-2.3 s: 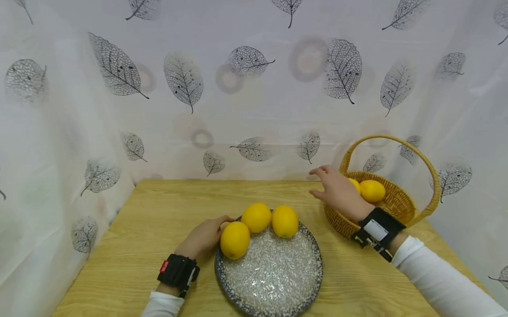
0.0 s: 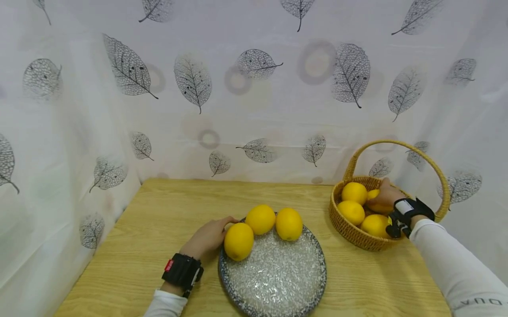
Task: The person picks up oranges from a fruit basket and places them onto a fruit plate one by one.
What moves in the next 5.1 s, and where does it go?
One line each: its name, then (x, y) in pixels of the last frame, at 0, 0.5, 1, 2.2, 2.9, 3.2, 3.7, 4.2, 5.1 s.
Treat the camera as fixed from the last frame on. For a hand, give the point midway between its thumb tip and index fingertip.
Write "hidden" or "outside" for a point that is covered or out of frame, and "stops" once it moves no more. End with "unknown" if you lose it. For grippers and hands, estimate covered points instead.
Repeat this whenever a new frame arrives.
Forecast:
large orange: (377, 199) (378, 200) (382, 203) (351, 199) (301, 231) (282, 247) (261, 260) (254, 269) (254, 273)
right hand: (377, 195) (377, 196) (377, 207) (348, 197) (296, 234) (276, 250) (254, 265) (247, 274) (245, 276)

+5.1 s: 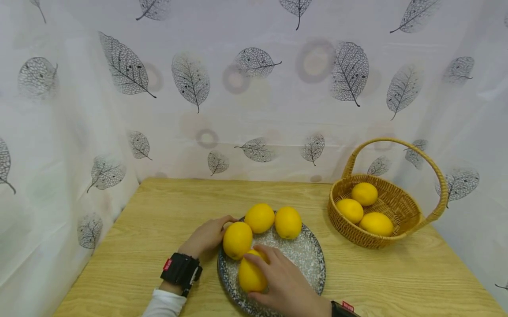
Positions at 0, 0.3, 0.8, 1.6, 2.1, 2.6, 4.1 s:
right hand: (245, 275) (246, 275) (247, 273) (247, 271) (247, 270) (247, 270) (305, 197)

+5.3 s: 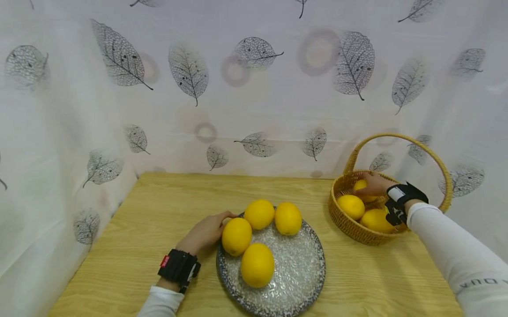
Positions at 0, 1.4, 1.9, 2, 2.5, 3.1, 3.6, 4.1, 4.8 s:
round orange: (365, 190) (366, 191) (365, 191) (365, 191) (365, 191) (365, 190) (364, 188) (361, 186) (331, 195)
right hand: (357, 184) (357, 185) (357, 186) (357, 187) (357, 186) (357, 186) (358, 184) (356, 183) (324, 197)

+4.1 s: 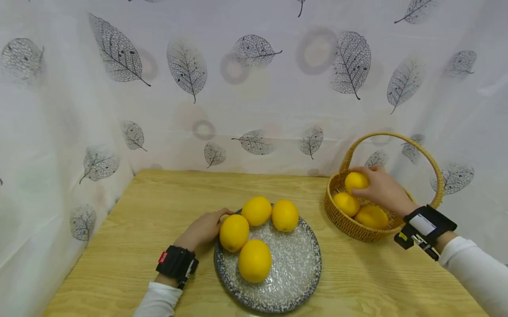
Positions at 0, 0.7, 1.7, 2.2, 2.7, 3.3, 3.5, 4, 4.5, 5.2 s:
round orange: (357, 183) (328, 192) (278, 225) (272, 232) (269, 239) stops
right hand: (351, 181) (320, 195) (273, 232) (268, 238) (266, 244) (267, 240) (270, 239) (271, 241) (272, 242) (277, 240)

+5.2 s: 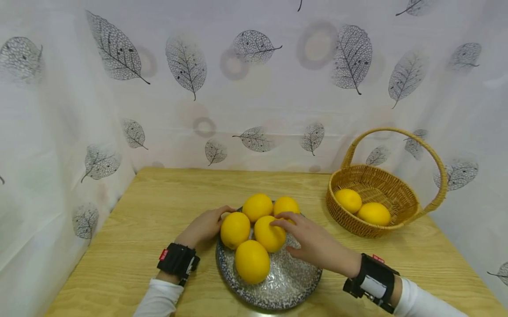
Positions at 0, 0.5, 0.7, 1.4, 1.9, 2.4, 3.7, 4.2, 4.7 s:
right hand: (278, 238) (290, 227) (300, 219) (351, 196) (363, 211) (363, 211) (364, 210) (367, 208) (366, 206)

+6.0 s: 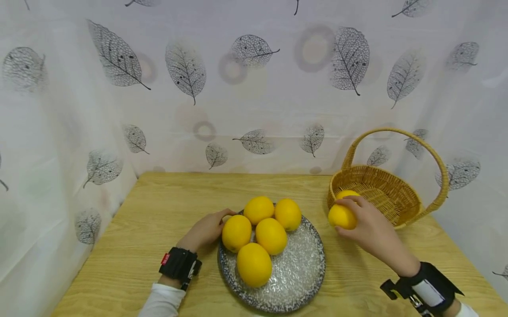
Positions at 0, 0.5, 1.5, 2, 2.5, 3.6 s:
oval orange: (342, 217) (318, 232) (303, 240) (303, 240) hidden (303, 240)
right hand: (336, 216) (312, 232) (298, 239) (298, 240) unknown

